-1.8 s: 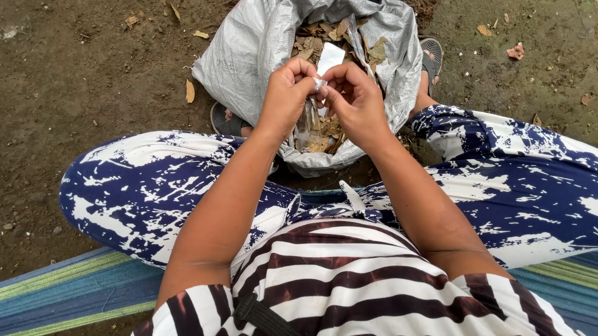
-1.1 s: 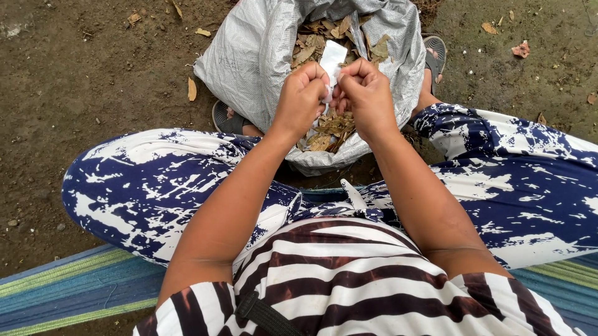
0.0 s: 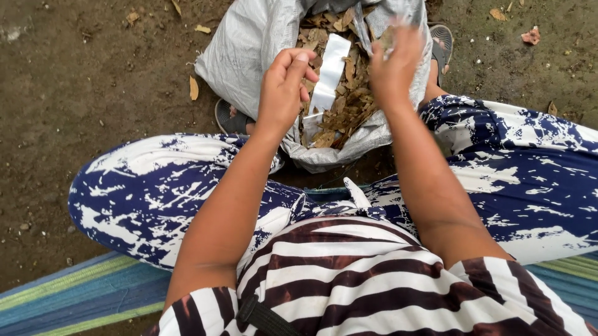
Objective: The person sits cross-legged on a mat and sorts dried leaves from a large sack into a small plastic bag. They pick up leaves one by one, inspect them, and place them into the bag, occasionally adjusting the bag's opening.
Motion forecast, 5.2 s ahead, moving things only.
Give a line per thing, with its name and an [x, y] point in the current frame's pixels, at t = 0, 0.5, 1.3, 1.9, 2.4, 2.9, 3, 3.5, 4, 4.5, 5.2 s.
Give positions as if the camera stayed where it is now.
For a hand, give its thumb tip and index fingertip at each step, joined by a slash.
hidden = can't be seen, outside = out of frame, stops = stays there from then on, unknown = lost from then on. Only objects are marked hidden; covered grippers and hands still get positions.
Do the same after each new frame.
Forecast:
small clear plastic bag of leaves: [369, 93] [376, 75] [376, 75] [376, 75] [376, 75] [376, 75] [376, 75] [376, 75] hidden hidden hidden
small clear plastic bag: [323, 95] [327, 97] [343, 98] [348, 122] [368, 140] [361, 247] [360, 178] [321, 80] [303, 76] [296, 71] [284, 61]
broad dried leaf: hidden hidden hidden hidden hidden hidden hidden hidden [345, 66] [330, 69] [328, 54]
left hand: [303, 55]/[318, 58] [319, 79]/[329, 84] [333, 82]/[336, 85] [353, 104]/[350, 121] [354, 135]/[356, 132] [378, 240]/[386, 229] [366, 174]/[371, 169] [341, 93]/[337, 91] [331, 77]/[323, 59] [321, 75]/[321, 74] [308, 61]/[314, 59]
right hand: [378, 41]/[383, 39] [336, 84]/[334, 93] [357, 80]/[356, 79] [352, 77]/[361, 113] [375, 143]/[374, 110] [373, 218]/[368, 208] [375, 96]/[373, 109] [368, 109]/[362, 104] [356, 68]/[357, 67] [347, 61]/[348, 38] [346, 62]/[344, 53]

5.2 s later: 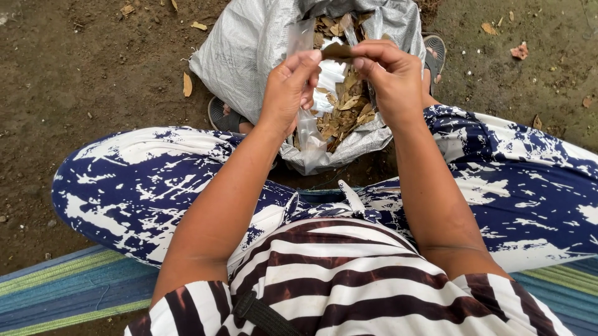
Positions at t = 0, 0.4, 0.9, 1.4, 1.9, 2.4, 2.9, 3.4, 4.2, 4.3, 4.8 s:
small clear plastic bag: [300, 51] [304, 53] [296, 52] [301, 49] [317, 56] [309, 56] [309, 66] [313, 66] [334, 108] [337, 125] [341, 147]
broad dried leaf: [337, 51] [341, 70] [332, 48] [328, 48] [344, 61] [333, 63] [334, 74] [338, 75] [415, 121] [423, 148] [392, 165]
left hand: [317, 57]/[322, 56] [328, 66]/[333, 66] [320, 55]/[318, 57] [323, 60]/[325, 59] [341, 68]/[340, 54] [333, 67]/[332, 62] [332, 77]/[329, 70] [331, 73]/[332, 66] [359, 125]/[352, 125] [367, 138]/[366, 135] [365, 163]/[373, 155]
right hand: [354, 61]/[353, 52] [361, 69]/[345, 65] [329, 79]/[333, 68] [332, 77]/[336, 75] [351, 60]/[360, 61] [352, 62]/[349, 54] [340, 73]/[341, 66] [350, 64]/[342, 62] [453, 116]/[454, 103] [451, 149]/[462, 136] [424, 155]/[425, 160]

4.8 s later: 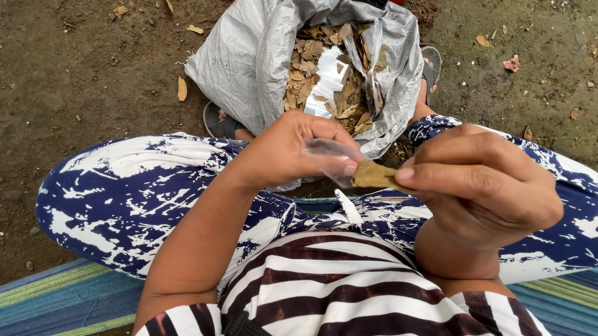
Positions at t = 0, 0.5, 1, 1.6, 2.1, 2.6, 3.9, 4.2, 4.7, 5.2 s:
small clear plastic bag: [330, 157] [345, 144] [307, 79] [304, 87] [299, 84] [306, 96] [308, 87] [306, 81] [313, 95] [324, 107]
broad dried leaf: [378, 175] [345, 144] [307, 78] [304, 87] [299, 84] [306, 96] hidden hidden hidden hidden
narrow dried leaf: hidden hidden hidden hidden [332, 84] [376, 61] hidden hidden hidden hidden
narrow dried leaf: hidden hidden hidden hidden hidden hidden hidden [352, 101] [362, 76] [333, 105]
left hand: [353, 173]/[361, 165] [345, 176]/[351, 165] [333, 94]/[309, 100] [324, 98]/[324, 92] [322, 95]/[318, 92] [332, 106]/[328, 107] [338, 96]/[334, 90] [330, 91]/[327, 94] [336, 109]/[331, 112] [340, 129]/[338, 126]
right hand: [408, 166]/[410, 172] [352, 150]/[349, 98] [351, 80]/[341, 84] [330, 102]/[337, 113] [349, 77]/[346, 76] [399, 51]/[398, 54] [346, 131]/[348, 131] [347, 86]/[344, 96] [366, 72]/[363, 66] [349, 108]/[342, 77]

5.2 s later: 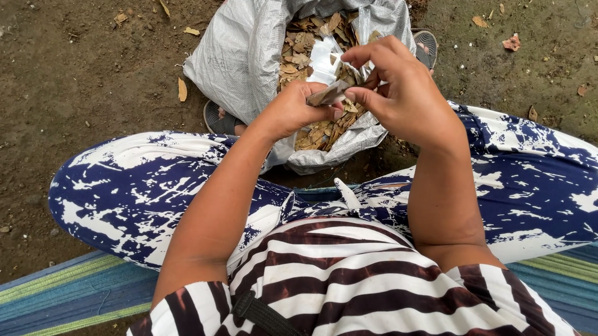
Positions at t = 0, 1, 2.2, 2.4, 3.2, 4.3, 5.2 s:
small clear plastic bag: [326, 94] [312, 74] [313, 74] [319, 77] [315, 80] [329, 81] [289, 79]
long dried leaf: hidden hidden [347, 90] [343, 89] [350, 64] hidden hidden
left hand: [343, 117]/[342, 114] [337, 87]/[332, 81] [334, 91]/[329, 92] [341, 94]/[337, 95] [339, 95]/[332, 94] [322, 109]/[333, 112] [280, 44]/[315, 49]
right hand: [351, 94]/[343, 61] [346, 111]/[350, 106] [352, 65]/[345, 68] [350, 62]/[345, 61] [368, 36]/[372, 34] [356, 64]/[343, 59] [314, 70]/[332, 36]

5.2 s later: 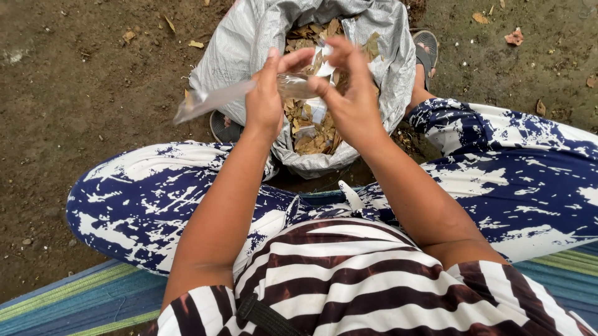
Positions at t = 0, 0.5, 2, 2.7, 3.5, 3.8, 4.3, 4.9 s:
small clear plastic bag: [285, 87] [256, 83] [290, 95] [330, 83] [353, 77] stops
small clear plastic bag: hidden hidden hidden hidden [326, 102] [321, 83] [339, 93] [328, 107]
left hand: [275, 53]/[310, 55] [269, 51]/[278, 91] [311, 74]/[306, 68] [333, 93]/[341, 106] [309, 84]/[318, 88] [307, 74]/[324, 110] [341, 120]/[344, 121] [336, 107]/[339, 110]
right hand: [308, 76]/[324, 42] [301, 92]/[296, 73] [318, 86]/[302, 86] [364, 46]/[366, 49] [334, 93]/[333, 107] [326, 105]/[324, 119] [345, 78]/[346, 81] [329, 85]/[348, 100]

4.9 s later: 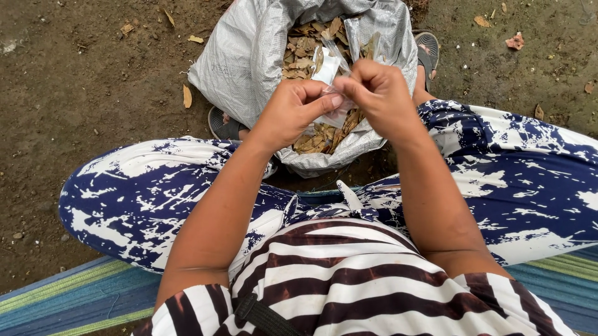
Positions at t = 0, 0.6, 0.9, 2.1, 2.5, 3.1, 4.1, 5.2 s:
small clear plastic bag: [335, 103] [341, 110] [353, 158] [325, 99] [331, 90] [324, 86] [311, 71] [336, 124]
olive dried leaf: hidden hidden hidden hidden hidden hidden [337, 72] [432, 124]
left hand: [343, 102]/[346, 106] [345, 122]/[343, 118] [354, 151]/[356, 149] [335, 111]/[332, 110] [342, 107]/[339, 98] [337, 102]/[334, 93] [323, 84]/[324, 79] [348, 132]/[349, 128]
right hand: [336, 80]/[355, 96] [345, 116]/[357, 107] [397, 180]/[381, 143] [396, 57]/[388, 59] [352, 117]/[352, 113] [357, 113]/[359, 111] [333, 73]/[336, 74] [426, 131]/[432, 119]

